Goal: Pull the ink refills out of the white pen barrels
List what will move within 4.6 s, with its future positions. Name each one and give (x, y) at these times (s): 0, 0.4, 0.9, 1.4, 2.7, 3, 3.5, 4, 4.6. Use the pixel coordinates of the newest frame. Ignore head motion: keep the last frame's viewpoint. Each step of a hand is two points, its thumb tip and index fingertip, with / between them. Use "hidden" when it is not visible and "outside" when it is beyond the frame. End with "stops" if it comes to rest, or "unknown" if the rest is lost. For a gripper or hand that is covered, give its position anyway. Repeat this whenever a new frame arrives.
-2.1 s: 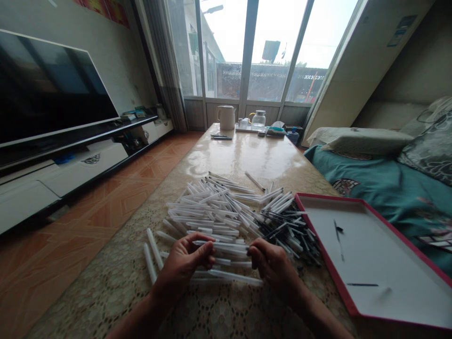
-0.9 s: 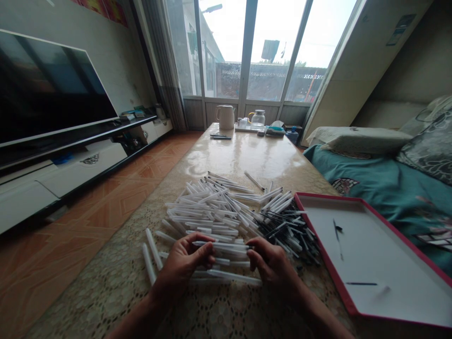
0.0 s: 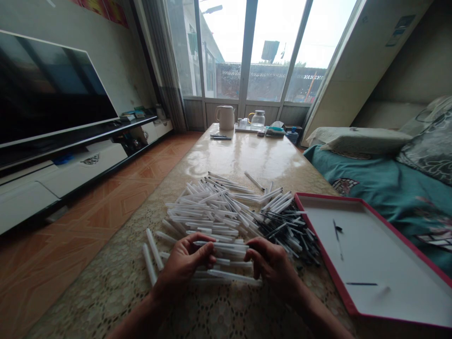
white pen barrel: (220, 245) (220, 244) (191, 225) (195, 223) hidden hidden hidden hidden hidden
white pen barrel: hidden hidden hidden hidden hidden (269, 234) (232, 249) (234, 270) (256, 232)
thin ink refill with black tip: hidden hidden (246, 229) (264, 225) hidden hidden hidden hidden hidden
translucent white pen cap: hidden hidden hidden hidden hidden (264, 245) (217, 245) (220, 266) (193, 228)
left hand: (215, 244)/(214, 243) (214, 243)/(212, 242) (189, 228)/(184, 224) (190, 225)/(188, 218) (203, 234)/(201, 225) (205, 236)/(204, 228) (216, 252)/(216, 230) (219, 265)/(220, 274) (195, 226)/(191, 242)
right hand: (248, 250)/(245, 251) (249, 249)/(250, 251) (265, 236)/(266, 241) (269, 234)/(265, 226) (258, 209)/(259, 209) (271, 223)/(273, 222) (243, 254)/(238, 259) (239, 272)/(249, 288) (263, 235)/(265, 244)

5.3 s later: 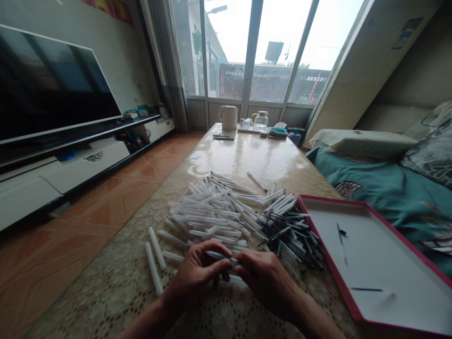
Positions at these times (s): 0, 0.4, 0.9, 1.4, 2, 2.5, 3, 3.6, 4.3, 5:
white pen barrel: (230, 260) (222, 244) (222, 245) (221, 245) (222, 245) (222, 245) (222, 244) (222, 243) (197, 226) hidden
left hand: (233, 260)/(231, 255) (218, 244)/(215, 243) (217, 244)/(214, 244) (219, 244)/(215, 243) (219, 244)/(215, 243) (219, 244)/(216, 244) (219, 244)/(215, 243) (218, 242)/(214, 241) (197, 229)/(192, 225) (215, 258)/(220, 254)
right hand: (239, 265)/(236, 269) (255, 246)/(252, 263) (249, 253)/(249, 254) (248, 254)/(246, 249) (251, 249)/(250, 259) (250, 250)/(247, 255) (251, 247)/(250, 261) (251, 246)/(250, 249) (279, 225)/(279, 219) (273, 231)/(269, 224)

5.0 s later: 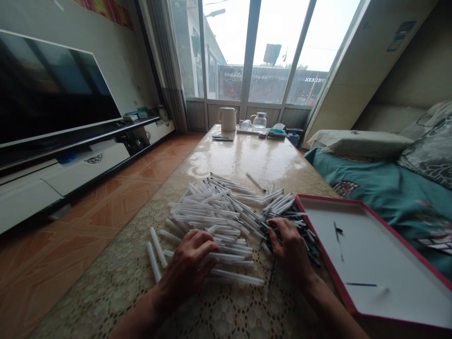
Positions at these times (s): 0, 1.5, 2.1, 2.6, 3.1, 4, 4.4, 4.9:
white pen barrel: hidden (265, 241) (235, 266) (236, 259) (237, 258) (254, 230) (230, 253) (221, 242)
translucent white pen cap: hidden (263, 257) (226, 263) (224, 259) (224, 257) hidden hidden hidden
left hand: (215, 256)/(220, 253) (213, 248)/(216, 250) (224, 264)/(228, 260) (224, 257)/(216, 272) (224, 256)/(212, 271) (217, 241)/(218, 221) (230, 252)/(229, 249) (216, 241)/(215, 239)
right hand: (271, 229)/(267, 223) (266, 231)/(266, 228) (237, 268)/(248, 284) (241, 262)/(250, 271) (241, 262)/(251, 273) (257, 239)/(258, 248) (235, 257)/(235, 265) (249, 243)/(250, 262)

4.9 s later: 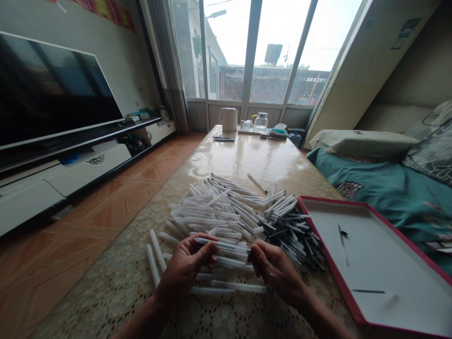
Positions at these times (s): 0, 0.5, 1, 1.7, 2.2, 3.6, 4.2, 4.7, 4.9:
white pen barrel: (222, 245) (222, 245) (223, 246) (223, 246) (223, 245) (215, 238) (195, 217) hidden hidden
left hand: (217, 244)/(216, 242) (216, 243)/(216, 243) (218, 245)/(217, 244) (218, 245)/(217, 244) (218, 244)/(217, 243) (209, 237)/(208, 234) (192, 221)/(187, 217) (196, 228)/(200, 224) (197, 229)/(203, 226)
right hand: (251, 246)/(252, 267) (248, 253)/(248, 258) (252, 248)/(252, 264) (251, 249)/(250, 261) (248, 251)/(248, 252) (308, 217)/(311, 212) (284, 225)/(282, 219) (281, 227)/(279, 221) (280, 227)/(278, 221)

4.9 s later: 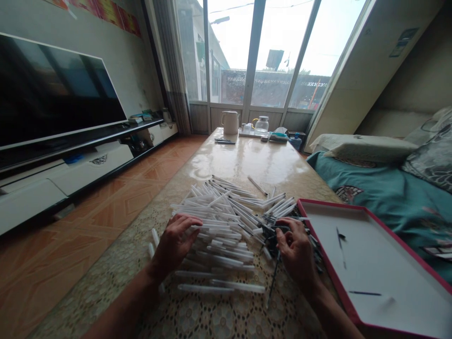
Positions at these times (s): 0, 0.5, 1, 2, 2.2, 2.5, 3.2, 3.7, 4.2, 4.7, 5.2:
white pen barrel: hidden hidden hidden (244, 238) (239, 252) (239, 265) (238, 271) (252, 241) (233, 258) (226, 246) (225, 245)
translucent white pen cap: hidden hidden hidden (237, 231) (225, 245) (230, 261) (226, 271) hidden hidden hidden hidden
left hand: (197, 229)/(203, 226) (201, 235)/(207, 233) (199, 237)/(206, 235) (224, 255)/(224, 242) (226, 258)/(226, 233) (227, 263)/(232, 259) (221, 262)/(205, 283) (202, 224)/(202, 208) (232, 255)/(232, 254) (220, 242)/(219, 243) (219, 242)/(217, 243)
right hand: (279, 229)/(277, 223) (261, 214)/(257, 214) (254, 208)/(253, 208) (251, 249)/(245, 246) (246, 259)/(242, 260) (244, 270)/(253, 288) (248, 273)/(258, 280) (257, 248)/(261, 260) (244, 261)/(242, 269) (254, 251)/(256, 268) (252, 254)/(252, 260)

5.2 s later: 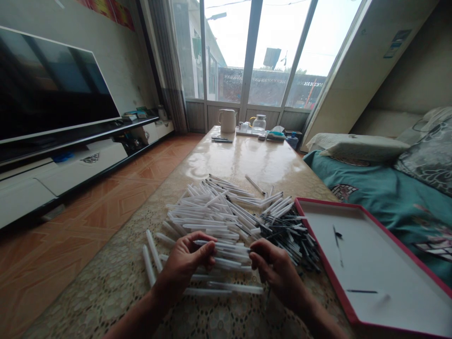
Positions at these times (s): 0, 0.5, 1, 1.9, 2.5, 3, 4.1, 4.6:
white pen barrel: (222, 246) (223, 246) (224, 247) (224, 246) (215, 237) (193, 225) hidden hidden
thin ink refill with black tip: hidden hidden hidden hidden (249, 237) (285, 220) hidden hidden
left hand: (217, 244)/(215, 244) (217, 244)/(215, 243) (219, 245)/(217, 244) (219, 245)/(217, 244) (210, 238)/(208, 236) (191, 230)/(189, 224) (197, 236)/(198, 235) (201, 241)/(204, 243)
right hand: (250, 255)/(250, 261) (251, 252)/(249, 256) (253, 251)/(252, 261) (251, 252)/(251, 256) (266, 240)/(266, 242) (298, 225)/(300, 217) (254, 231)/(249, 228) (246, 211)/(245, 212)

